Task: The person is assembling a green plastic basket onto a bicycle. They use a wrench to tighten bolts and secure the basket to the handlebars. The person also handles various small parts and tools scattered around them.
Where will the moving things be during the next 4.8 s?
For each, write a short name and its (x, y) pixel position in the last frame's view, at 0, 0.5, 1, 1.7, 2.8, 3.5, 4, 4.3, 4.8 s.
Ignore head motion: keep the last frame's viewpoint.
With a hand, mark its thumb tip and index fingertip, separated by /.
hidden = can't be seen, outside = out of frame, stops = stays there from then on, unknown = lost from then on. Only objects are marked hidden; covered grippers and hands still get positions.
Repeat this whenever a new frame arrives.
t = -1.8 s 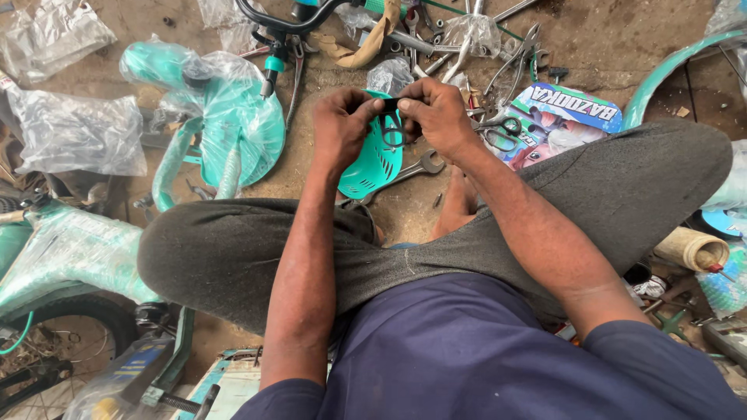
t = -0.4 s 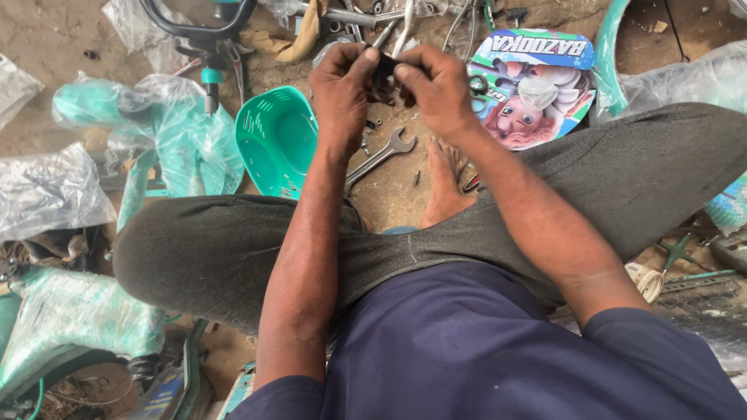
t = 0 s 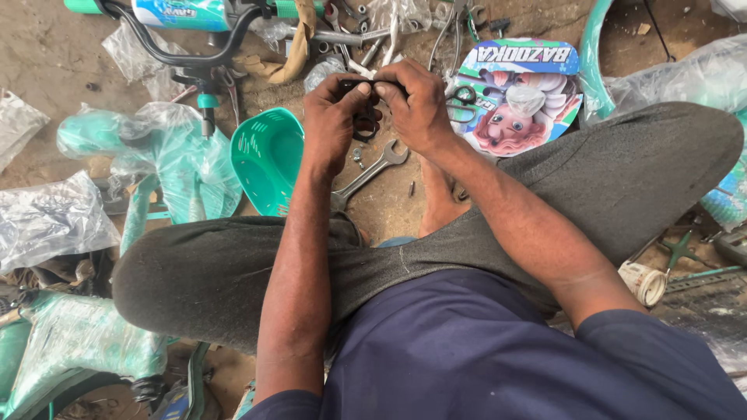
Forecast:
black metal bracket: (371, 85) (375, 65) (386, 44) outside outside outside outside outside outside
left hand: (365, 85)/(366, 82) (378, 88)/(354, 62) (397, 49)/(395, 33) outside outside outside outside outside outside
right hand: (380, 84)/(382, 81) (391, 72)/(388, 75) outside outside outside outside outside outside outside

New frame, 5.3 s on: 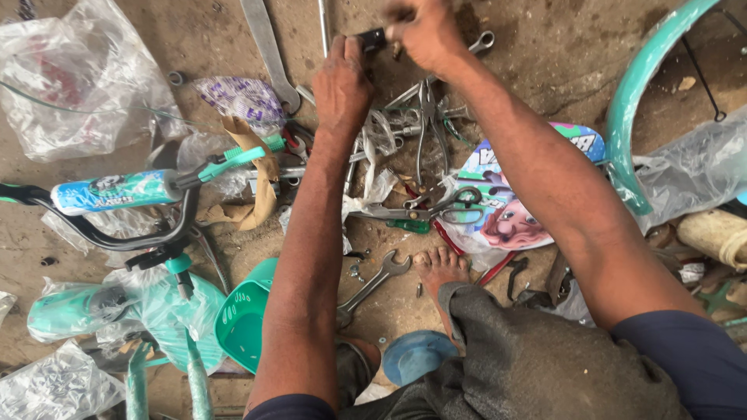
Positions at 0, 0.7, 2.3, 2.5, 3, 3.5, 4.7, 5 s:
steel claw hammer: (292, 173) (292, 173) (292, 173) (315, 192) (362, 232) (393, 234) (414, 68) (447, 57)
brown paper wrapping strip: (264, 184) (264, 184) (264, 184) (264, 184) (264, 184) (355, 218) (362, 256) (362, 256)
right hand: (390, 33)/(388, 16) (430, 233)/(430, 220) (349, 203)/(331, 187) (313, 188)/(302, 171) (369, 254)/(371, 244) (414, 251)/(416, 254) (438, 109)/(437, 62) (456, 95)/(464, 52)

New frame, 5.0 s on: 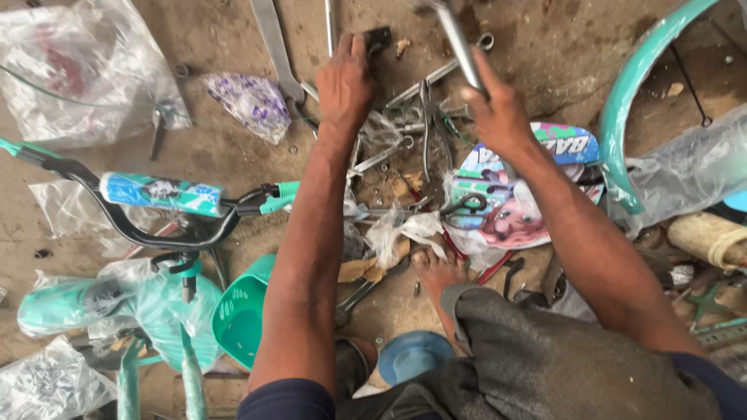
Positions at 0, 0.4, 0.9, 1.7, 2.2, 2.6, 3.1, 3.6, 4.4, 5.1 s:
black metal bracket: (376, 40) (387, 38) (369, 41) (351, 39) (380, 13) (382, 19) (381, 12) stops
steel claw hammer: (462, 52) (485, 34) (485, 34) (485, 34) (485, 34) (485, 34) (485, 34) (474, 6) (445, 51) (493, 54)
left hand: (360, 55)/(365, 37) (374, 45)/(370, 32) (359, 57)/(360, 44) (348, 53)/(345, 42) (366, 21)/(363, 17) (369, 25)/(367, 19) (368, 18)/(367, 13) (367, 19)/(367, 14) (367, 10)/(365, 6) (369, 17)/(366, 14)
right hand: (466, 92)/(475, 48) (398, 49)/(396, 35) (376, 60)/(378, 53) (393, 20)/outside (406, 57)/(399, 54) (419, 24)/(418, 22) (402, 8)/outside (456, 25)/outside (435, 78)/(446, 23) (417, 31)/outside

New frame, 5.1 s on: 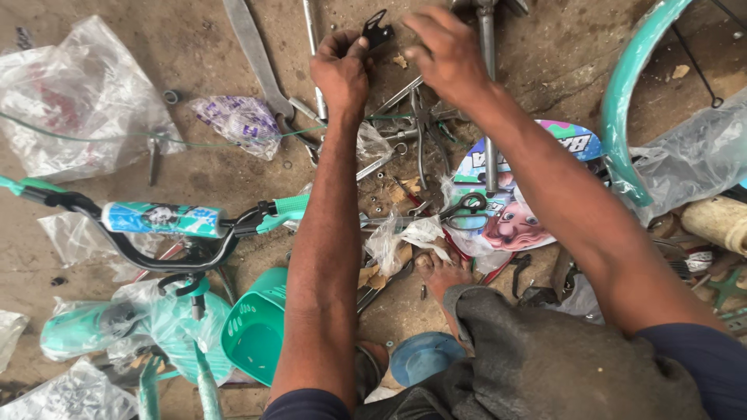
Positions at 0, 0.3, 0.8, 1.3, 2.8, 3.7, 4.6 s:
black metal bracket: (376, 31) (376, 40) (371, 40) (373, 36) (370, 29) (365, 23) (355, 25)
steel claw hammer: (488, 70) (488, 70) (488, 70) (488, 70) (488, 75) (435, 54) (492, 59)
left hand: (363, 40)/(360, 37) (367, 49)/(360, 41) (364, 57)/(358, 37) (363, 57)/(357, 37) (361, 51)/(357, 31) (359, 48)/(354, 28) (348, 47)/(341, 28)
right hand: (412, 52)/(410, 20) (396, 50)/(390, 29) (388, 46)/(389, 33) (399, 33)/(391, 21) (472, 85)/(487, 60) (432, 81)/(438, 30) (389, 34)/(389, 12)

